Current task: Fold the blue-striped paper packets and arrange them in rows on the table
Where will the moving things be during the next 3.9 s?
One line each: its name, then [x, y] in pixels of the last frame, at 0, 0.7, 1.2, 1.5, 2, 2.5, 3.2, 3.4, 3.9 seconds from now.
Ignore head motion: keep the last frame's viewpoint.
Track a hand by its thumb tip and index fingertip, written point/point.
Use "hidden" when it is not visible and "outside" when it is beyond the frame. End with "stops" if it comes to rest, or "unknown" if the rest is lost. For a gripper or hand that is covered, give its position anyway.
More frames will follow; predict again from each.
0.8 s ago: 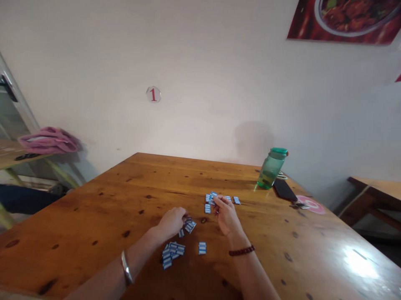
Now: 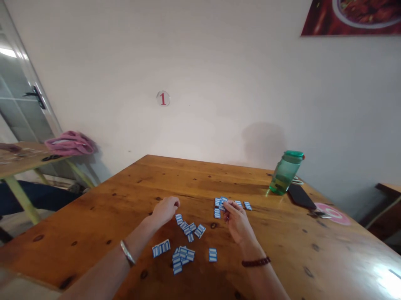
blue-striped paper packet stack: [223, 203] [221, 204] [213, 208] [210, 208] [208, 212] stops
blue-striped paper packet: [179, 219] [179, 216] [201, 207] [203, 209] hidden hidden hidden hidden hidden
left hand: [174, 208]/[179, 209] [178, 216]/[180, 217] [203, 208]/[201, 206] [208, 207]/[208, 210] [208, 214]/[209, 212] [206, 212]/[205, 216] [206, 210]/[205, 216] [205, 210]/[204, 216] [207, 212]/[209, 214]
right hand: [223, 203]/[227, 205] [221, 203]/[224, 206] [214, 205]/[215, 209] [211, 207]/[213, 213] [208, 208]/[211, 213] [208, 209]/[211, 214] [207, 210]/[210, 214] [207, 209]/[210, 214] [210, 208]/[212, 213]

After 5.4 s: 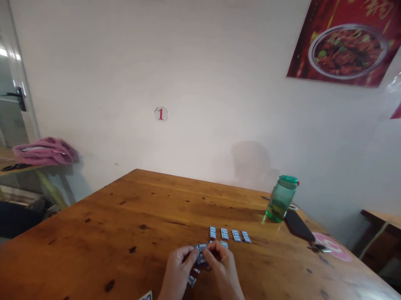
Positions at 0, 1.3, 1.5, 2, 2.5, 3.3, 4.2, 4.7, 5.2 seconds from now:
blue-striped paper packet stack: [201, 253] [199, 253] [197, 250] [194, 249] outside outside [203, 252] [197, 244] [201, 250]
blue-striped paper packet: outside outside outside outside outside hidden [209, 248] [213, 247] [206, 251]
left hand: [202, 249]/[203, 258] [202, 248]/[203, 252] [199, 246]/[201, 252] [199, 248]/[201, 250] outside [153, 296]/[156, 289] [208, 248]/[207, 255] [203, 239]/[200, 245] [207, 246]/[203, 250]
right hand: [202, 248]/[206, 255] [199, 248]/[202, 259] [196, 249]/[195, 261] [195, 251]/[189, 261] outside [214, 293]/outside [207, 246]/[210, 249] [214, 243]/[212, 244] [208, 247]/[211, 254]

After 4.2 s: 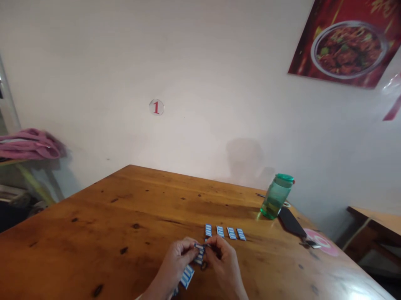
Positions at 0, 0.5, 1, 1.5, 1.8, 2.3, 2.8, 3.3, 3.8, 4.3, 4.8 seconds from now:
blue-striped paper packet stack: [199, 253] [193, 244] [196, 250] [203, 249] [201, 250] [204, 251] [205, 253] [203, 261] [198, 256] [198, 257] [205, 256]
left hand: [204, 249]/[202, 255] [198, 239]/[195, 245] [203, 246]/[198, 250] [206, 248]/[204, 251] [207, 249]/[204, 252] [206, 247]/[208, 251] [208, 250]/[212, 253] [209, 254]/[212, 265] [205, 250]/[204, 258] [207, 253]/[209, 260] [205, 250]/[208, 248]
right hand: [203, 246]/[205, 249] [210, 243]/[208, 244] [204, 247]/[207, 254] [206, 245]/[208, 250] [206, 246]/[207, 251] [208, 245]/[209, 251] [203, 250]/[205, 248] [203, 245]/[194, 245] [204, 268]/[196, 242] [201, 269]/[196, 243] [207, 248]/[209, 256]

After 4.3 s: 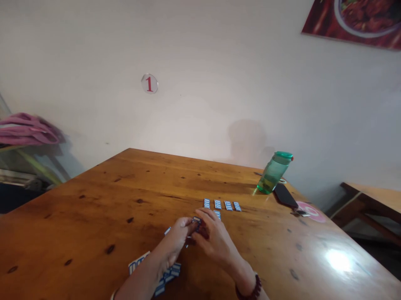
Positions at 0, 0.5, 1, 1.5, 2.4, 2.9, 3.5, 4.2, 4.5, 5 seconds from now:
left hand: [204, 220]/[206, 226] [202, 218]/[205, 217] [204, 220]/[202, 223] [204, 222]/[201, 226] [202, 219]/[202, 222] stops
right hand: [199, 233]/[194, 213] [204, 217]/[206, 223] [203, 219]/[205, 220] [201, 221]/[202, 223] [201, 220]/[201, 226] [201, 220]/[202, 226] [200, 218]/[202, 225] [203, 217]/[207, 222] [202, 217]/[206, 223] [199, 220]/[201, 220]

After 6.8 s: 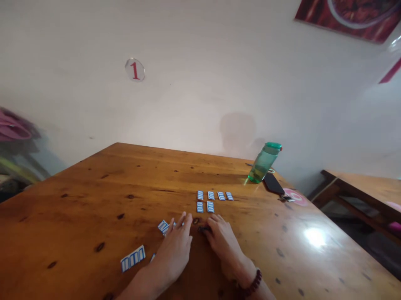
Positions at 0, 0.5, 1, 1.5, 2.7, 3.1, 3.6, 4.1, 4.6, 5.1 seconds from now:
blue-striped paper packet stack: [203, 228] [203, 228] [203, 228] [204, 226] hidden hidden hidden [206, 215] [198, 221] [197, 223]
left hand: [187, 236]/[194, 217] [188, 249]/[194, 224] [188, 248]/[193, 225] [191, 233]/[195, 216] [187, 228]/[192, 214] [187, 243]/[193, 220] [189, 246]/[196, 221] [197, 222]/[196, 218] [199, 220]/[196, 225] [196, 220]/[194, 226]
right hand: [207, 228]/[203, 231] [206, 229]/[203, 231] [205, 229]/[203, 230] [205, 228]/[202, 230] [204, 224]/[200, 229] [205, 223]/[202, 227] [206, 224]/[202, 227] [206, 213]/[208, 220] [201, 217]/[201, 223] [199, 221]/[200, 227]

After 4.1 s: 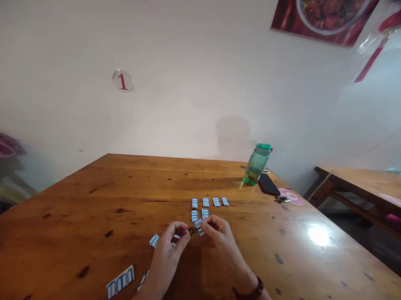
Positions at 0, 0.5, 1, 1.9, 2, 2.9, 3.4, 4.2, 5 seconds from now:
blue-striped paper packet stack: [200, 226] [191, 234] [190, 235] [214, 213] stops
left hand: [190, 234]/[189, 230] [192, 232]/[189, 238] [189, 232]/[187, 239] [163, 215]/[165, 214] [162, 215]/[164, 214] [156, 213]/[158, 213] [157, 214]/[159, 214] stops
right hand: [200, 224]/[202, 231] [193, 229]/[194, 236] [192, 234]/[194, 239] unknown

